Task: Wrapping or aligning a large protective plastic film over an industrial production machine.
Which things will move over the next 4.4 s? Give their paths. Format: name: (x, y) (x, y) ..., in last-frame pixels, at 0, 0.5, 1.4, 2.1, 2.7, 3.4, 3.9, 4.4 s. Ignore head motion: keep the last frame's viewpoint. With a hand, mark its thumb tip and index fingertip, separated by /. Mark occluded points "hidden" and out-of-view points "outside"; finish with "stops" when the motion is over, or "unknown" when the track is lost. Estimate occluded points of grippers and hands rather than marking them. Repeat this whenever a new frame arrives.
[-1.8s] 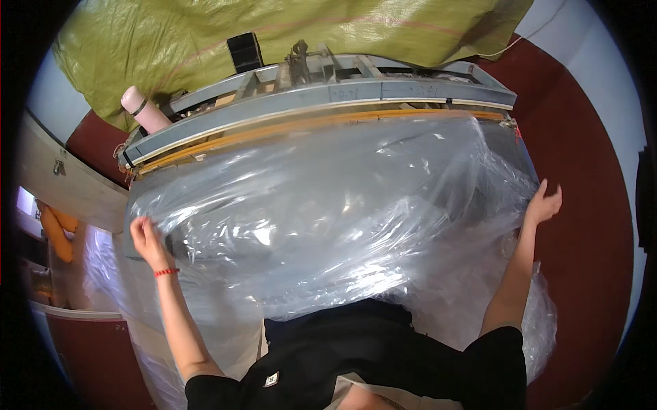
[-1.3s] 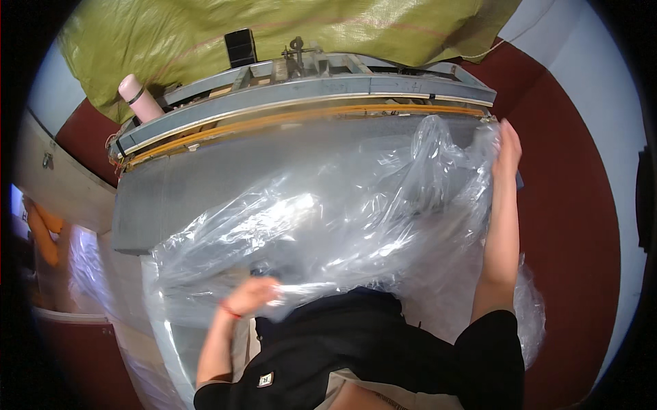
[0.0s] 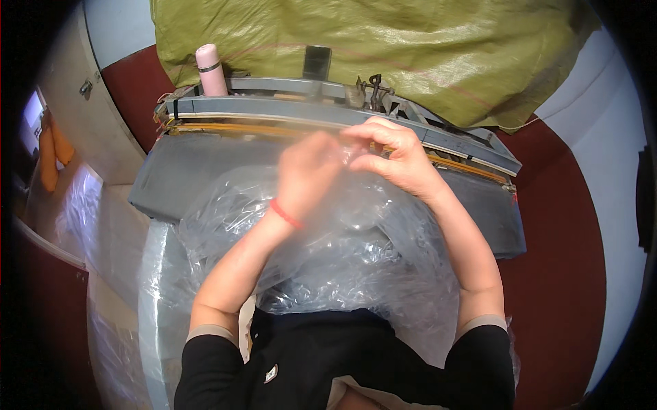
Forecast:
large clear plastic film: (334, 241) (335, 244) (314, 251) (376, 261) (387, 268) (381, 276) (312, 260) (309, 259)
left hand: (341, 157)/(333, 152) (301, 227)/(302, 220) (173, 151)/(164, 140) (346, 164)/(346, 164) (461, 300)/(472, 278) (228, 285)/(248, 267) (68, 184)/(68, 175) (238, 209)/(233, 184)
right hand: (358, 164)/(352, 136) (410, 128)/(408, 130) (527, 225)/(526, 230) (514, 218)/(516, 225) (514, 217)/(515, 224) (513, 215)/(515, 221) (512, 213)/(513, 220) (519, 218)/(520, 226)

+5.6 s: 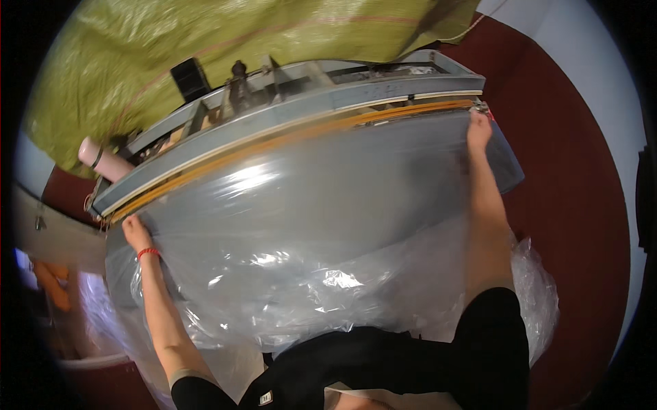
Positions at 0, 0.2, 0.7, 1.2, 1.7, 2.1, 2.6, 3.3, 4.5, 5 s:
large clear plastic film: (313, 241) (310, 227) (309, 230) (299, 254) (247, 321) (302, 297) (286, 286) (347, 250) (336, 293) (310, 292)
left hand: (131, 218)/(135, 221) (129, 210)/(131, 214) (124, 215)/(129, 220) (137, 229)/(138, 228) (143, 286)/(140, 278) (202, 331)/(200, 329) (75, 249)/(76, 253) (181, 204)/(183, 195) (240, 337)/(231, 319) (233, 339)/(230, 326)
right hand: (474, 108)/(472, 113) (458, 99)/(458, 104) (471, 102)/(470, 104) (520, 121)/(521, 120) (192, 241)/(188, 227) (445, 143)/(446, 144) (529, 159)/(530, 171) (514, 152)/(516, 155) (514, 149)/(516, 152) (510, 145)/(515, 149)

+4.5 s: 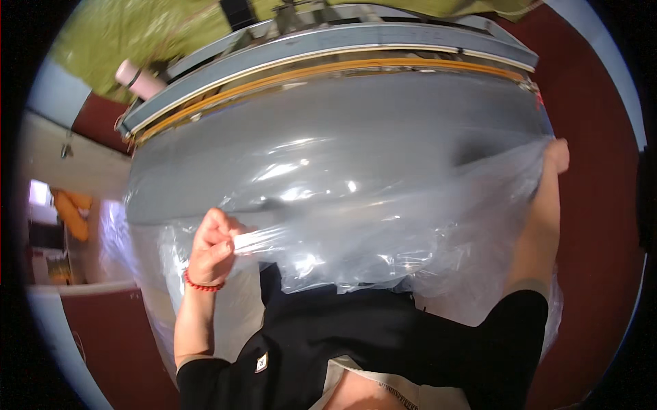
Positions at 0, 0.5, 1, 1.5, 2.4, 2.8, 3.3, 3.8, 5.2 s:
large clear plastic film: (349, 231) (323, 227) (290, 230) (270, 228) (288, 218) (292, 216) (313, 204) (335, 160) (238, 230)
left hand: (234, 249)/(231, 230) (228, 255)/(229, 241) (139, 245)/(145, 221) (111, 247)/(109, 245) (169, 215)/(162, 198) (181, 184)/(175, 169) (172, 156)/(172, 157) (140, 146)/(144, 150) (136, 207)/(134, 203)
right hand: (558, 141)/(559, 144) (554, 136)/(559, 141) (555, 135)/(558, 140) (554, 134)/(558, 140) (555, 135)/(559, 140) (565, 141)/(565, 144) (585, 157)/(579, 160) (520, 80)/(520, 84) (275, 89)/(265, 64)

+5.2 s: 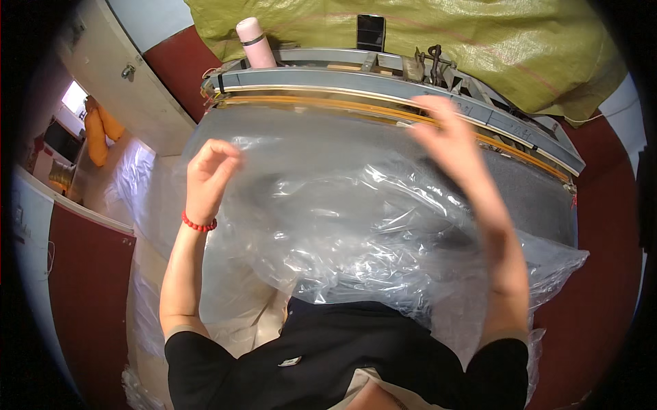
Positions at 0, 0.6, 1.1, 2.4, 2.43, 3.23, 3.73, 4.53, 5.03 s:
large clear plastic film: (354, 231) (382, 252) (387, 262) (477, 260) (476, 253) (402, 255) (402, 252) (429, 222) (422, 205)
left hand: (238, 158)/(238, 154) (252, 245)/(251, 245) (173, 195)/(173, 194) (452, 163)/(467, 144) (417, 126)/(435, 110) (325, 251)/(327, 261) (353, 196)/(347, 193) (299, 104)/(302, 108) (276, 95)/(276, 101)
right hand: (429, 129)/(430, 105) (562, 207)/(561, 206) (577, 238)/(577, 240) (579, 249)/(579, 251) (579, 251)/(579, 253) (579, 243)/(580, 248) (579, 244)/(578, 249) (579, 202)/(578, 204) (557, 175)/(559, 179)

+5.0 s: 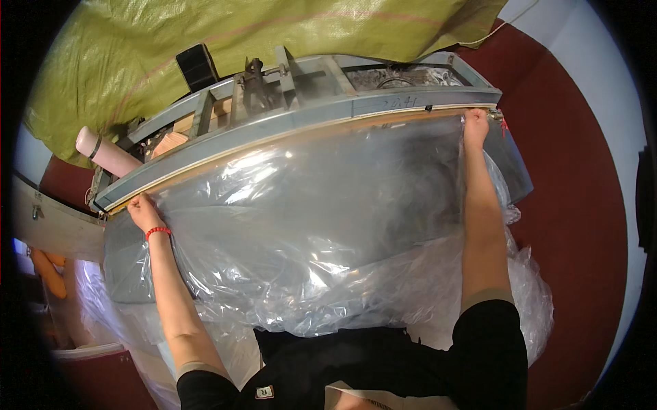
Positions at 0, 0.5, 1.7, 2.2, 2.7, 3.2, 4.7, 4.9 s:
large clear plastic film: (318, 231) (325, 249) (282, 323) (254, 298) (258, 269) (359, 255) (293, 246) (281, 271)
left hand: (142, 190)/(144, 196) (145, 201)/(153, 212) (211, 272)/(201, 272) (92, 306)/(89, 299) (122, 247)/(110, 244) (287, 222)/(292, 216) (165, 283)/(152, 251) (167, 272)/(155, 251)
right hand: (467, 109)/(470, 112) (492, 128)/(493, 129) (249, 230)/(240, 225) (508, 146)/(505, 142) (525, 164)/(527, 169) (516, 158)/(517, 163) stops

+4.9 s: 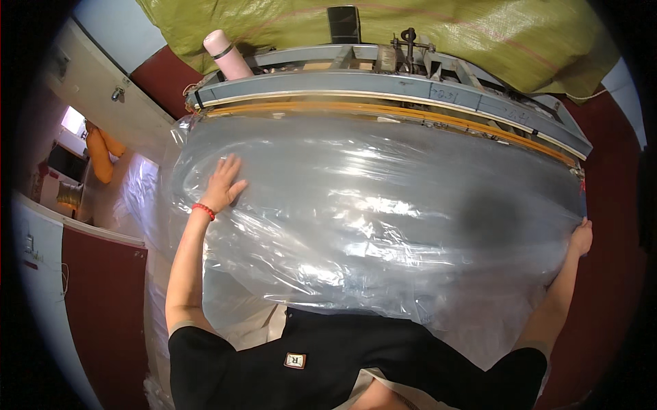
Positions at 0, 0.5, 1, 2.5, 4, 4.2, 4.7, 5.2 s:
large clear plastic film: (359, 225) (365, 225) (383, 227) (355, 209) (379, 234) (382, 244) (393, 236) (389, 235)
left hand: (247, 183)/(244, 160) (284, 131)/(279, 131) (292, 122)/(289, 121) (195, 134)/(192, 133) (275, 211)/(277, 177) (307, 247)/(312, 214) (277, 138)/(280, 135) (292, 207)/(301, 185)
right hand: (586, 217)/(586, 223) (592, 225)/(590, 228) (604, 245)/(602, 242) (410, 130)/(419, 120) (568, 215)/(570, 222) (575, 223)/(576, 231) stops

